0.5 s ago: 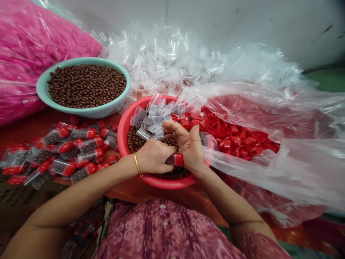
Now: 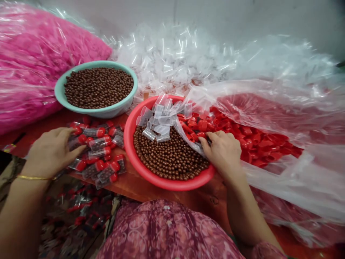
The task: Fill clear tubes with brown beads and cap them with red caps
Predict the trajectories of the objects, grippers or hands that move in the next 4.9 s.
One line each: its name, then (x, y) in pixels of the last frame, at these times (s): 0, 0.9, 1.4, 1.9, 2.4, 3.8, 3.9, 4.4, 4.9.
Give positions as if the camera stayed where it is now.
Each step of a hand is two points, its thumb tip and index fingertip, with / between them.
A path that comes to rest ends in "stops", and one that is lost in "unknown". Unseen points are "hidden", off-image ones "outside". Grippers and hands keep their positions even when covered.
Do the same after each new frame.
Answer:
clear plastic tube: hidden hidden hidden (175, 140) (175, 133) (183, 142) stops
left hand: (86, 140)/(80, 134) (147, 133)/(144, 135) (167, 151)/(168, 149) (175, 147)/(177, 141) (179, 142)/(182, 135) (190, 152)/(182, 149) (190, 153)/(184, 149) (191, 152)/(187, 147) (189, 151)/(187, 142)
right hand: (201, 138)/(207, 139) (201, 136)/(206, 133) (202, 136)/(202, 133) (216, 130)/(221, 122) (186, 138)/(188, 138) (196, 144)/(186, 135) (195, 142)/(184, 135) (194, 143)/(185, 132) (194, 140)/(191, 129)

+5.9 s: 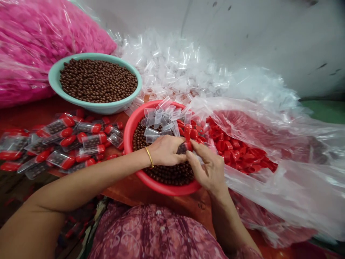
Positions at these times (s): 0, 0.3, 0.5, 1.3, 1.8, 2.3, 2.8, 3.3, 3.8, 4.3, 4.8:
clear plastic tube: (182, 148) (182, 147) (182, 141) (103, 139) (80, 148) (61, 155) stops
red cap: (189, 146) (188, 146) (189, 138) (106, 130) (88, 138) (71, 144) stops
clear plastic tube: hidden hidden hidden hidden hidden hidden (173, 150) (157, 141) (157, 152) (172, 152) (182, 143)
red cap: hidden hidden hidden hidden (220, 151) (193, 161) (200, 147) (214, 124) (211, 142) (211, 142) (197, 139)
clear plastic tube: hidden hidden hidden hidden hidden hidden (184, 151) (198, 123) hidden hidden hidden
left hand: (189, 159)/(181, 154) (195, 156)/(185, 156) (192, 144)/(186, 143) (114, 133)/(113, 124) (90, 140)/(82, 127) (155, 143)/(154, 137) (181, 157)/(181, 155) (156, 144)/(153, 144) (156, 153)/(155, 155) (171, 158)/(174, 156) (191, 154)/(186, 147)
right hand: (188, 152)/(187, 133) (187, 150)/(185, 135) (172, 158)/(191, 130) (203, 147)/(209, 141) (210, 148)/(214, 140) (187, 156)/(188, 156) (191, 147)/(184, 141) (204, 121)/(202, 116) (203, 138)/(197, 137) (214, 138)/(202, 136) (195, 141)/(193, 137)

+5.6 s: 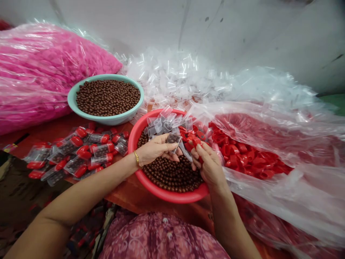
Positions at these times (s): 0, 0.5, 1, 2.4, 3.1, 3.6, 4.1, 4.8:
clear plastic tube: (173, 140) (173, 143) (174, 150) (177, 162) (165, 161) (125, 155) (90, 149) (90, 149)
red cap: (197, 145) (191, 145) hidden (185, 162) (173, 162) (133, 153) (100, 145) (100, 145)
left hand: (182, 145)/(177, 145) (183, 151)/(180, 145) (181, 159)/(182, 154) (176, 170)/(173, 167) (165, 164)/(163, 164) (116, 142)/(117, 137) (170, 142)/(161, 140) (186, 163)/(179, 165)
right hand: (197, 143)/(192, 147) (191, 147)/(190, 144) unknown

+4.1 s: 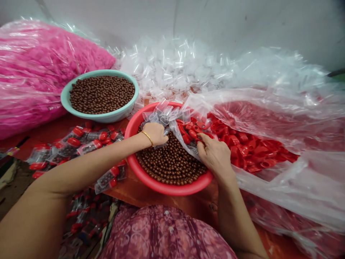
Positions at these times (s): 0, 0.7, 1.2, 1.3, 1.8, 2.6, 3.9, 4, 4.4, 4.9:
clear plastic tube: hidden (179, 151) (161, 147) (161, 147) (179, 149) (175, 137) (164, 152) (164, 153) (166, 146) (166, 148)
clear plastic tube: hidden (187, 147) (178, 126) (171, 132) (171, 132) hidden hidden hidden hidden hidden
red cap: hidden hidden hidden hidden hidden (202, 134) (176, 138) (175, 135) (174, 142) (174, 144)
left hand: (167, 137)/(158, 135) (182, 156)/(176, 159) (155, 159)/(155, 160) (157, 157)/(157, 161) (176, 156)/(177, 153) (181, 146)/(180, 140) (168, 157)/(171, 157) (169, 158)/(171, 157) (174, 155)/(176, 149) (176, 156)/(177, 152)
right hand: (201, 141)/(197, 136) (188, 147)/(184, 149) (186, 127)/(179, 122) (204, 127)/(196, 125) (208, 135)/(207, 131) (199, 138)/(197, 137) (174, 142)/(171, 142) (175, 141)/(173, 137) (181, 142)/(183, 153) (179, 150)/(172, 144)

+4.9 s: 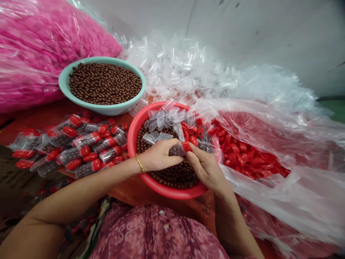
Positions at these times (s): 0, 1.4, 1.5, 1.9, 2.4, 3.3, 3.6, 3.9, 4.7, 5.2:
clear plastic tube: (177, 150) (181, 165) (181, 166) (179, 164) (135, 157) (58, 145) stops
red cap: (187, 147) (187, 165) (187, 166) (187, 164) (138, 153) (59, 135) stops
clear plastic tube: hidden hidden hidden hidden hidden hidden (170, 138) (163, 146) (178, 146) (182, 148)
red cap: hidden hidden hidden hidden hidden (234, 139) (237, 142) (234, 141) (233, 142) (230, 147)
left hand: (182, 159)/(183, 155) (183, 172)/(178, 170) (182, 174)/(178, 171) (182, 168)/(178, 167) (109, 129)/(104, 123) (204, 135)/(202, 133) (175, 135)/(169, 136) (165, 152)/(158, 146) (179, 154)/(180, 151) (188, 162)/(188, 147)
right hand: (186, 154)/(178, 146) (209, 129)/(179, 125) (204, 129)/(175, 123) (215, 122)/(181, 117) (193, 146)/(197, 148) (233, 142)/(230, 142) (237, 143)/(231, 145) (233, 143)/(227, 143) (231, 143)/(228, 144) (225, 144)/(225, 146)

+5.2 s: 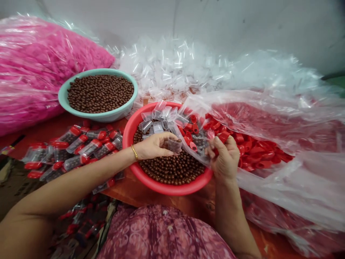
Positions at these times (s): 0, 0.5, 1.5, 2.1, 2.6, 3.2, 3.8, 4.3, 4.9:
clear plastic tube: (173, 145) (175, 143) (173, 153) (174, 165) hidden hidden hidden hidden hidden
red cap: (222, 139) (189, 136) (178, 151) (179, 165) hidden hidden hidden hidden hidden
clear plastic tube: hidden hidden hidden hidden hidden (165, 127) (168, 130) (159, 147) hidden
left hand: (179, 158)/(179, 144) (183, 153)/(182, 146) (174, 164)/(172, 161) (174, 168)/(174, 162) unknown
right hand: (216, 137)/(217, 139) (186, 140)/(182, 135) (185, 157)/(174, 148) (178, 136)/(164, 130) (189, 145)/(192, 141) (200, 140)/(199, 139) (197, 143)/(195, 140) stops

